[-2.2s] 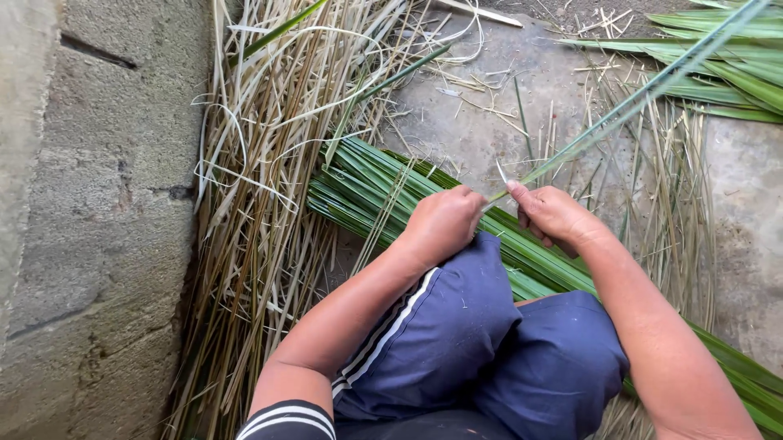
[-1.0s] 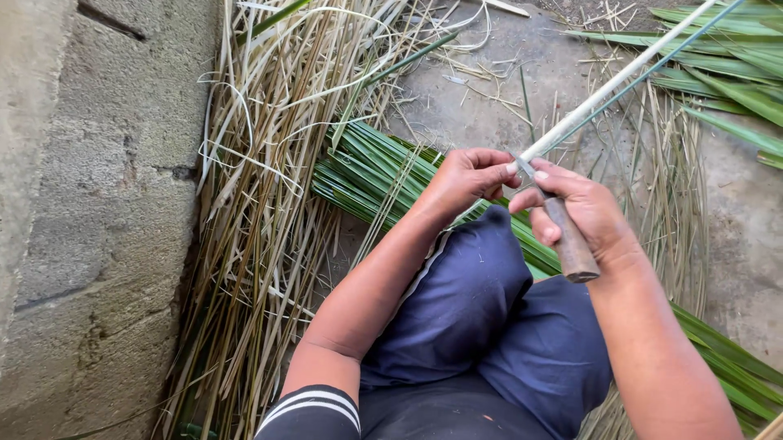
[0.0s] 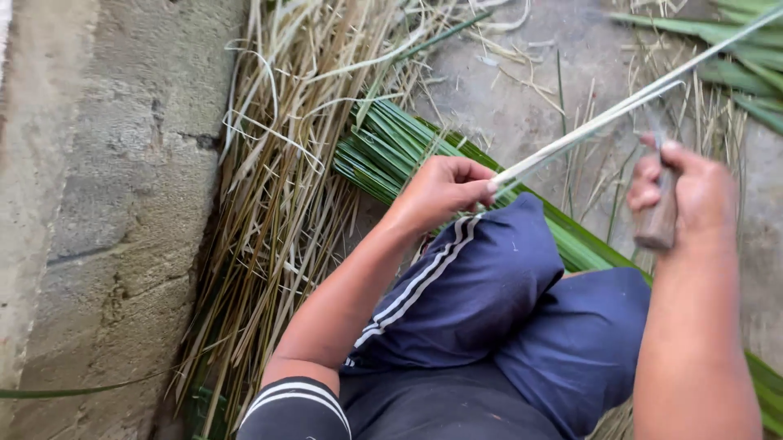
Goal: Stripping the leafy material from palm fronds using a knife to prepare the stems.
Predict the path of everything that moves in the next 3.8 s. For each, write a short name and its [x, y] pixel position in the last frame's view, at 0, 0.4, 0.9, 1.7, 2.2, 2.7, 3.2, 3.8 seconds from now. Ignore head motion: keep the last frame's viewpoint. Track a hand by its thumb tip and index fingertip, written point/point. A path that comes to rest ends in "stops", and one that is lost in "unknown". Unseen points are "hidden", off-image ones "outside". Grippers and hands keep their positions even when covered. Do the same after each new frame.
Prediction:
wooden-handled knife: [661, 196] [598, 228] [640, 254] [683, 264] [764, 224] [759, 153] [696, 186] [619, 217]
split palm stem strip: [630, 101] [623, 88] [680, 139] [654, 139] [665, 156] [661, 148] [637, 141] [643, 145]
left hand: [491, 190]/[497, 190] [530, 201]/[531, 193] [609, 122]/[628, 160] [664, 105]/[705, 105] [672, 181]/[682, 187] [699, 141]/[696, 177] [652, 97]/[692, 120] [662, 98]/[702, 115]
right hand: [667, 145]/[649, 136] [631, 167]/[574, 174] [637, 212]/[614, 214] outside/[677, 213] outside [777, 156]/[735, 141] [702, 194]/[687, 212] [630, 212]/[631, 234]

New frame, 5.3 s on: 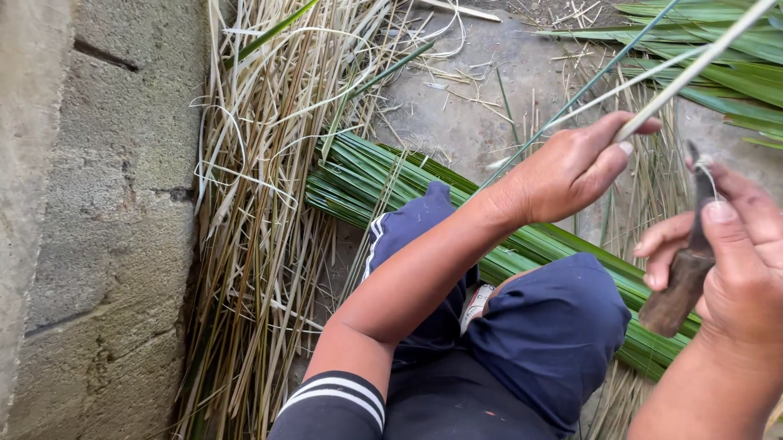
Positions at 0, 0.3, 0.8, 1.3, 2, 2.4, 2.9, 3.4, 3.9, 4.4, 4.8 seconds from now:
wooden-handled knife: [691, 251] [681, 205] [585, 230] [611, 186] [614, 150] [600, 135] [581, 125] [494, 178] [496, 151] [502, 131] [530, 112]
split palm stem strip: [685, 76] [695, 122] [627, 92] [604, 105] [552, 123] [513, 138] [463, 157] [509, 77] [471, 101] [449, 125] [431, 171]
left hand: [618, 152]/[648, 128] [626, 182]/[624, 175] [536, 174]/[526, 177] [493, 196]/[487, 213] [406, 244]/[410, 263] [339, 289]/[345, 307] [297, 312]/[312, 311] [437, 153]/[450, 164] [384, 210]/[396, 222] [337, 278]/[346, 290] [307, 336]/[316, 346]
right hand: [712, 207]/[693, 163] [691, 154]/[664, 110] [573, 177]/[551, 157] [594, 126]/[567, 116] [593, 101]/[569, 95] [583, 88]/[561, 82] [573, 70]/[560, 59] [475, 121]/[472, 117] [469, 106]/[448, 106] [483, 84]/[463, 85] [513, 63]/[511, 63]

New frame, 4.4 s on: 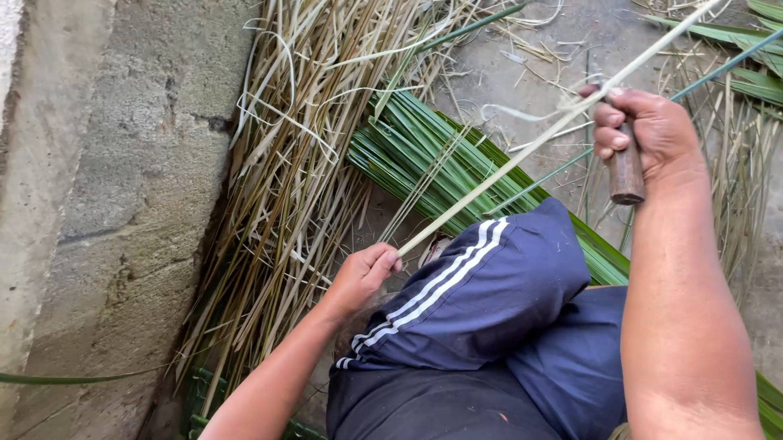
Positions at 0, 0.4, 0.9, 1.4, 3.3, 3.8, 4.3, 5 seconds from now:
wooden-handled knife: [621, 149] [653, 134] [622, 136] [580, 148] hidden hidden hidden [697, 199]
split palm stem strip: [557, 127] [512, 170] [516, 152] [519, 132] [450, 127] [415, 162] [421, 183] [421, 183]
left hand: [391, 259]/[397, 273] [342, 307]/[348, 318] [348, 299]/[356, 309] [416, 241]/[422, 254] [430, 152]/[444, 163] [375, 247]/[382, 251] [403, 244]/[396, 228] [503, 154]/[501, 157]
right hand: [618, 90]/[591, 86] [655, 74]/[651, 72] [624, 78]/[599, 68] [565, 101]/[546, 94] unknown

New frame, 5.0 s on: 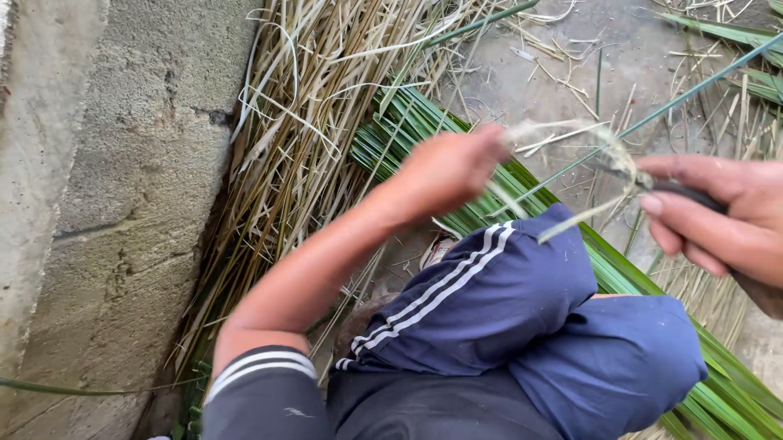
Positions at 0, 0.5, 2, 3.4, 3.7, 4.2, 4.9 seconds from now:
wooden-handled knife: [691, 199] [736, 211] [654, 216] [690, 213] [742, 236] [723, 221] [670, 239]
split palm stem strip: [421, 180] [421, 180] [421, 153] [462, 187] stops
split palm stem strip: [639, 125] [639, 125] [639, 125] [639, 125] [639, 125] [766, 91] [782, 116]
left hand: [501, 152]/[499, 156] [376, 174]/[361, 147] [356, 250]/[361, 241] [401, 219]/[389, 201] [498, 219]/[505, 208] [542, 202]/[540, 199] [613, 195]/[631, 181]
right hand: [658, 203]/[623, 169] [728, 211]/[704, 174] [630, 205]/[636, 175] [669, 200]/[679, 173] [779, 207]/outside [726, 207]/[732, 196] [674, 197]/[648, 187]

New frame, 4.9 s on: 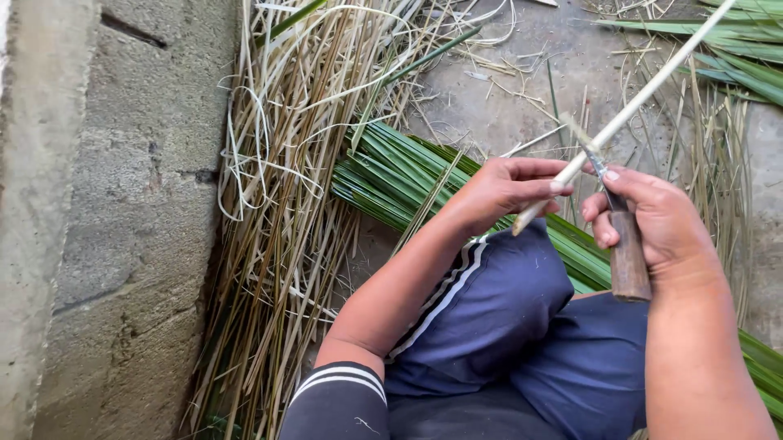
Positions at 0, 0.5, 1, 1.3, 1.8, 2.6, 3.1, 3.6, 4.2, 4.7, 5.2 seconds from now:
wooden-handled knife: [619, 220] [635, 234] [690, 283] [766, 310] [715, 165] [718, 160] [703, 188] [651, 274] [666, 256] [583, 336] [685, 245]
split palm stem strip: [624, 116] [633, 131] [650, 132] [718, 145] [706, 157] [715, 165] [710, 175] [693, 167] [750, 164] [697, 148] [698, 160]
left hand: [554, 187]/[571, 171] [616, 91]/[650, 114] [669, 79]/[703, 90] [761, 72]/outside [721, 117]/[749, 119] [750, 119]/[763, 119] [745, 118]/[761, 120] [735, 104]/[742, 106] [719, 117]/[738, 174] [715, 128]/[709, 145] [711, 148]/[729, 163]
right hand: [614, 179]/[590, 172] [628, 187]/[600, 168] [757, 225]/[660, 216] outside/[753, 273] [732, 165]/[734, 198] [739, 169]/[738, 180] [719, 200]/[723, 219] [658, 270]/[663, 282] [671, 252]/[669, 267] [553, 349]/[566, 351] [669, 229]/[667, 230]

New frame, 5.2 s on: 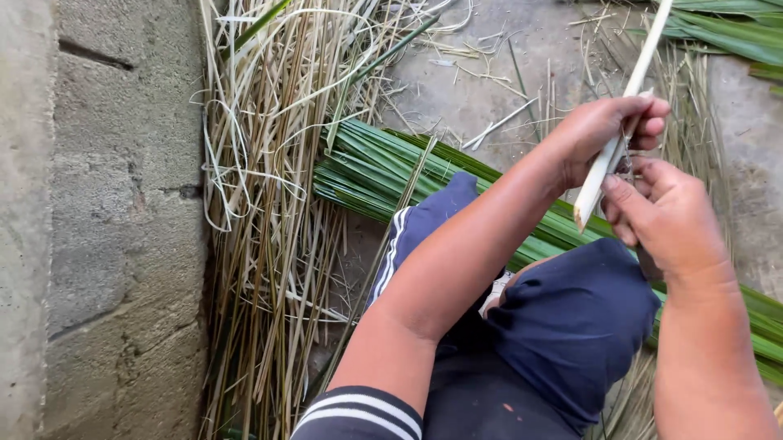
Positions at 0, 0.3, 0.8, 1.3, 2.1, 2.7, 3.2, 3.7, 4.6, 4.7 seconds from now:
wooden-handled knife: [630, 196] [699, 237] [673, 135] [664, 210] [529, 238] [688, 159] [623, 207] [648, 145] [687, 98] [679, 87]
split palm stem strip: [628, 112] [614, 103] [585, 90] [504, 86] [574, 123] [632, 109] [628, 116] [584, 114] [501, 165] [494, 156]
left hand: [646, 101]/[664, 112] [611, 96]/[639, 114] [583, 132]/[591, 134] [461, 139]/[484, 130] [480, 215]/[476, 212] [523, 211]/[509, 220] [523, 210]/[506, 220] [470, 226]/[461, 236] [307, 323]/[317, 325] [321, 304]/[330, 293]
right hand: [613, 183]/[612, 184] [655, 185]/[657, 172] [652, 15]/outside [663, 189]/[636, 185] [515, 211]/[488, 192] [676, 119]/[655, 116] [603, 167]/[568, 157] [627, 97]/[622, 100] [707, 33]/[675, 15] [681, 39]/[655, 27]

